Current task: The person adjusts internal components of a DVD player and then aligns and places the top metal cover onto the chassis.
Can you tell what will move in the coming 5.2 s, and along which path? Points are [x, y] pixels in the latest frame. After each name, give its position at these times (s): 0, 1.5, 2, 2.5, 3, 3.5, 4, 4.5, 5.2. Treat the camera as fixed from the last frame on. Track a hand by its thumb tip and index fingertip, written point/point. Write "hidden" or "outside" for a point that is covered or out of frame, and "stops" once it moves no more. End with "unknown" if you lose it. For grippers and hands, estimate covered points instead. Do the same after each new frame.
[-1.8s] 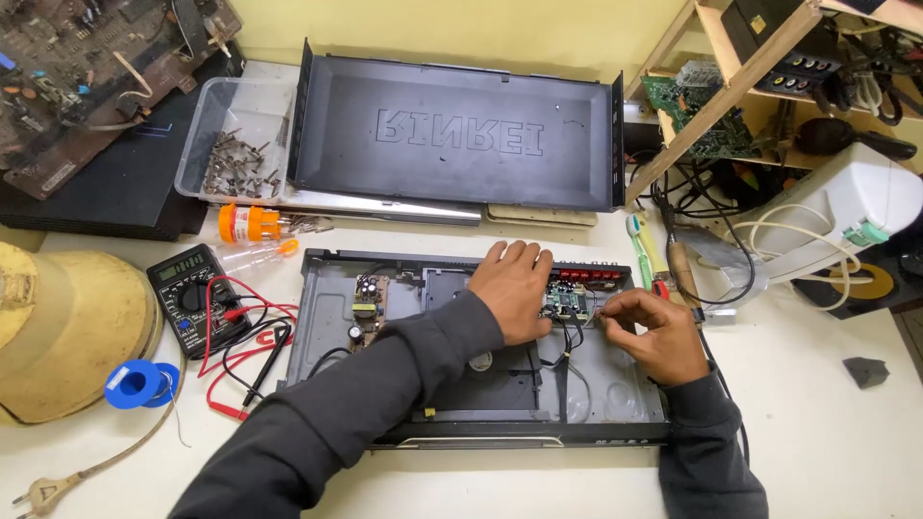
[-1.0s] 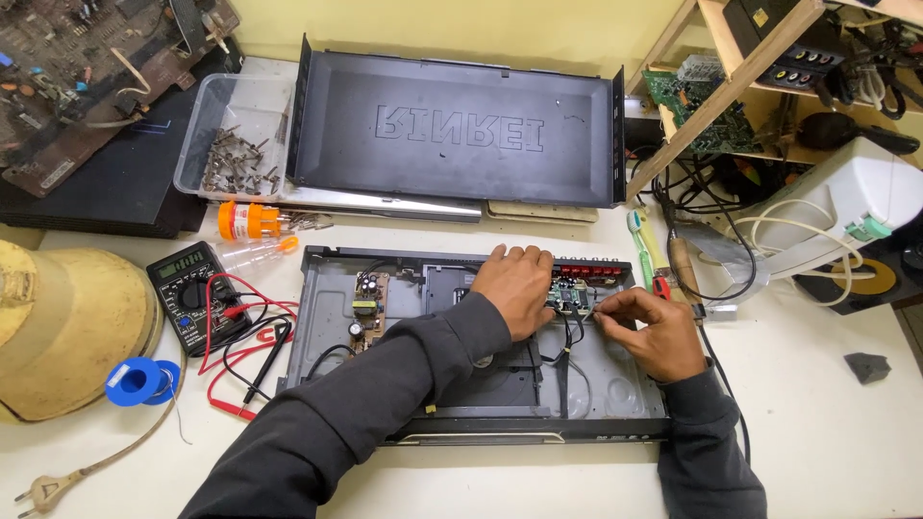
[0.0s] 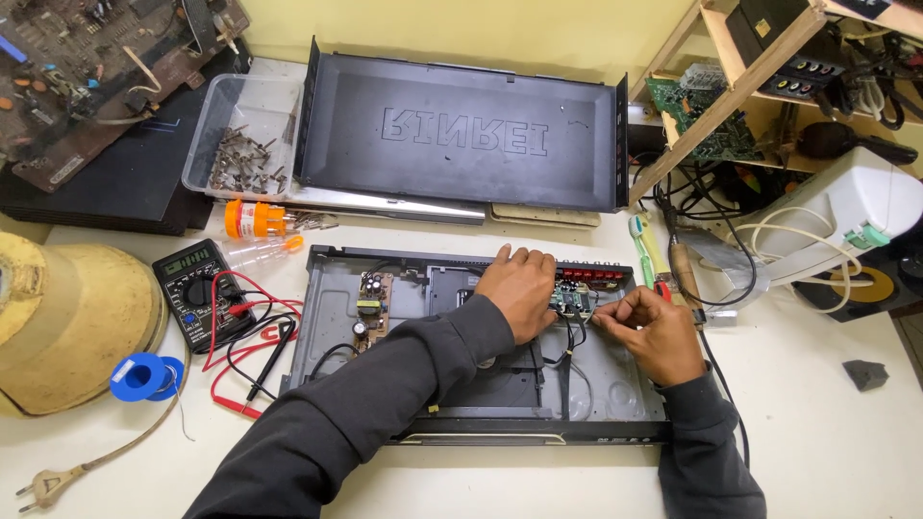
right hand: [595, 321]/[617, 319] [600, 322]/[604, 315] [600, 321]/[605, 314] [593, 328]/[598, 310] [597, 322]/[598, 308] [595, 322]/[603, 316] [595, 323]/[598, 313] [589, 328]/[593, 311] [654, 289]/[662, 281]

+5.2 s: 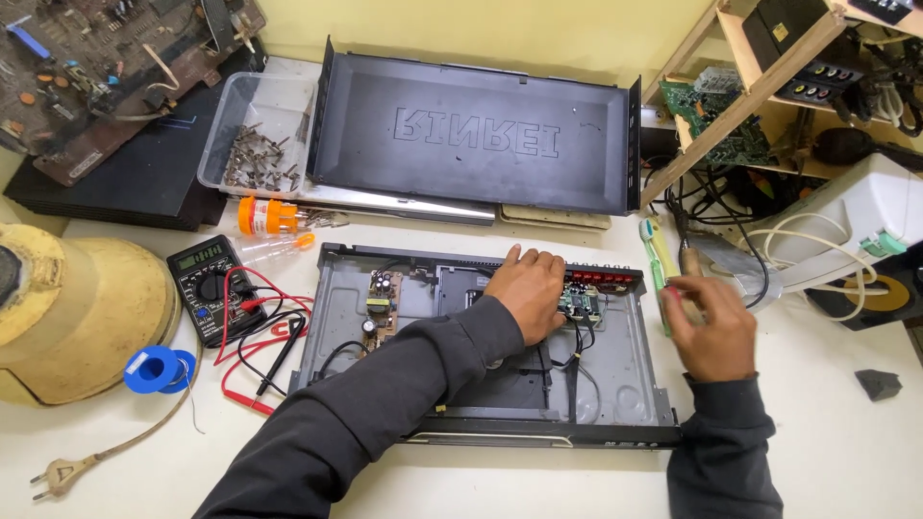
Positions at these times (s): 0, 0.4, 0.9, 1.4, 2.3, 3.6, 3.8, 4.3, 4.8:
red-handled screwdriver: [672, 293] [702, 291] [635, 307] [630, 309] [622, 319] [615, 307] stops
right hand: [664, 293]/[672, 286] [687, 296]/[711, 263] [630, 310]/[643, 281] [622, 311]/[631, 290] [604, 323]/[616, 305] [624, 305]/[615, 284] [615, 308]/[618, 289] [629, 300]/[628, 279] [626, 298]/[626, 283]

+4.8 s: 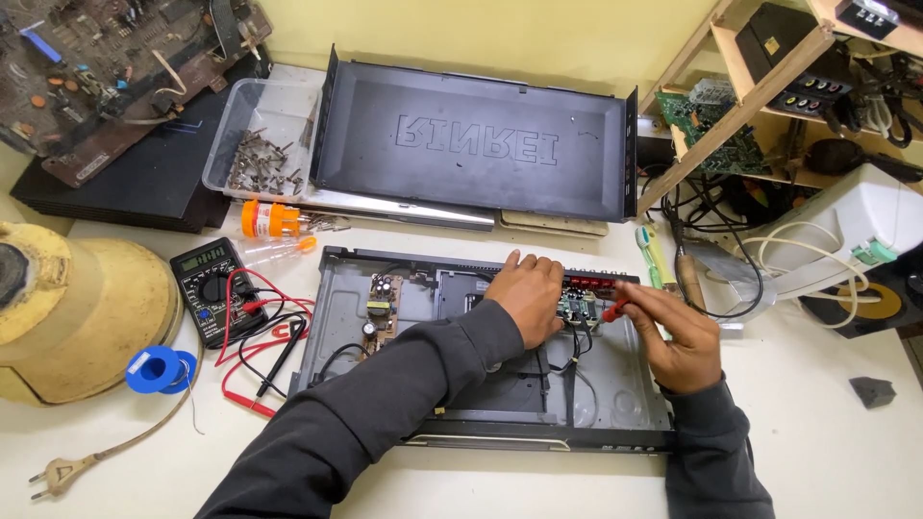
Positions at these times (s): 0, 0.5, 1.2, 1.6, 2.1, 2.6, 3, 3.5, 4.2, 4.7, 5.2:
left hand: [558, 326]/[551, 270] [557, 325]/[551, 271] [559, 327]/[553, 270] [562, 329]/[555, 269] [514, 260]/[514, 224] [222, 203]/[220, 177] [229, 184]/[241, 163] [236, 174]/[249, 164] [234, 166]/[242, 168] [245, 161]/[255, 155] [336, 181]/[345, 162]

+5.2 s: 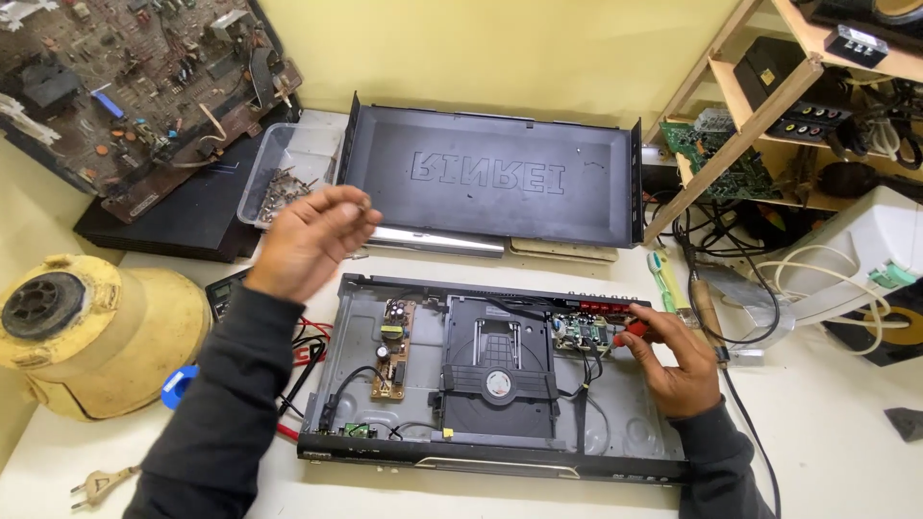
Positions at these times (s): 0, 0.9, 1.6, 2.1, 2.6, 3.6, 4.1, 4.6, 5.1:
small metal screw: [363, 211] [524, 339] [562, 351] [572, 342] [566, 345] hidden hidden hidden hidden
left hand: [353, 211]/[361, 195] [522, 336]/[526, 325] [560, 353]/[565, 317] [553, 352]/[557, 291] [567, 356]/[557, 303] [560, 340]/[558, 301] [558, 324]/[557, 298] [555, 312]/[558, 289] [553, 315]/[556, 290]
right hand: [627, 335]/[634, 307] [626, 342]/[646, 330] [568, 354]/[558, 342] [579, 345]/[574, 338] [577, 352]/[568, 347] stops

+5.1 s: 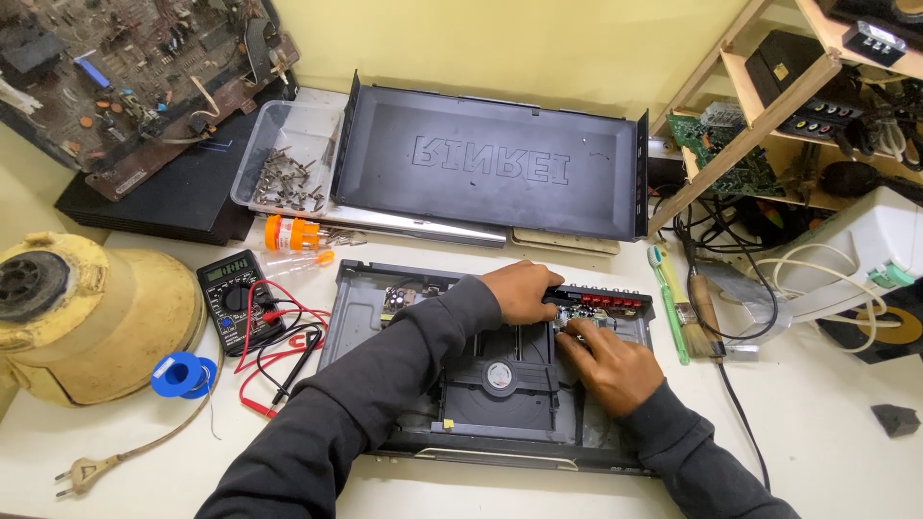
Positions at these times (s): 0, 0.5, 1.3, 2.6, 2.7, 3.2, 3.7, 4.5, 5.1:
left hand: [556, 308]/[559, 282] [556, 304]/[560, 280] [448, 259]/[435, 254] [286, 198]/[292, 184] [284, 185]/[299, 172] [299, 175]/[305, 168] [294, 172]/[301, 171] [292, 175]/[302, 162] [283, 188]/[297, 182]
right hand: [573, 343]/[568, 340] [568, 345]/[570, 342] [623, 323]/[637, 305] [640, 335]/[650, 339] stops

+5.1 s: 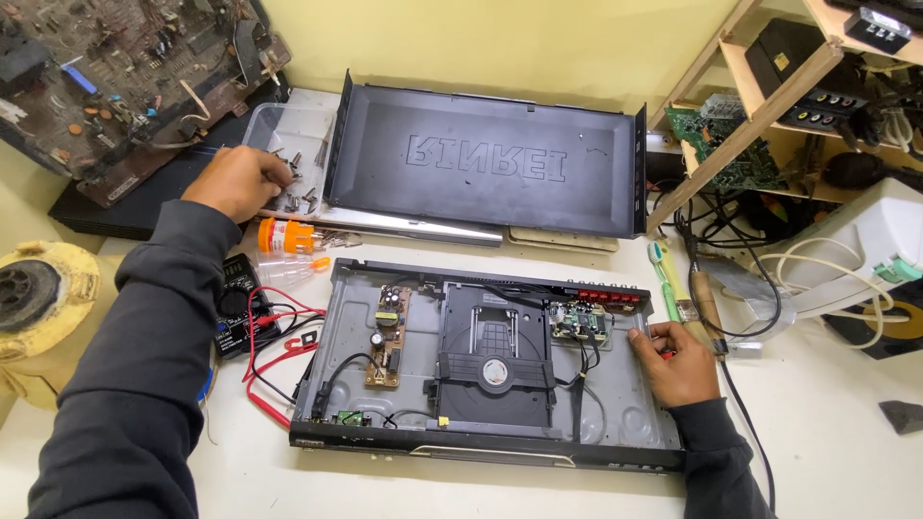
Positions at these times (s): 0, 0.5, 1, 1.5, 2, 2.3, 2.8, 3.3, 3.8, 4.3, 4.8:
red-handled screwdriver: [665, 347] [665, 346] [665, 347] [668, 341] [680, 315] [639, 317] [585, 338] [619, 330] [639, 322] stops
small metal screw: hidden hidden hidden hidden [487, 304] [519, 321] [525, 327] hidden hidden hidden hidden
left hand: [275, 190]/[289, 183] [266, 181]/[276, 166] [261, 189]/[263, 184] [299, 161]/[308, 136] [479, 303]/[488, 301] [514, 319]/[517, 317] [515, 324]/[520, 319] [319, 180]/[326, 169] [277, 169]/[297, 163] [292, 169]/[294, 173] [360, 166]/[367, 159]
right hand: [636, 333]/[646, 338] [637, 333]/[647, 338] [635, 333]/[647, 338] [641, 329]/[654, 329] [674, 314]/[686, 291] [646, 333]/[656, 313] [596, 352]/[606, 333] [626, 338]/[634, 322] [648, 326]/[652, 312] [645, 327]/[650, 315] [654, 326]/[661, 310]

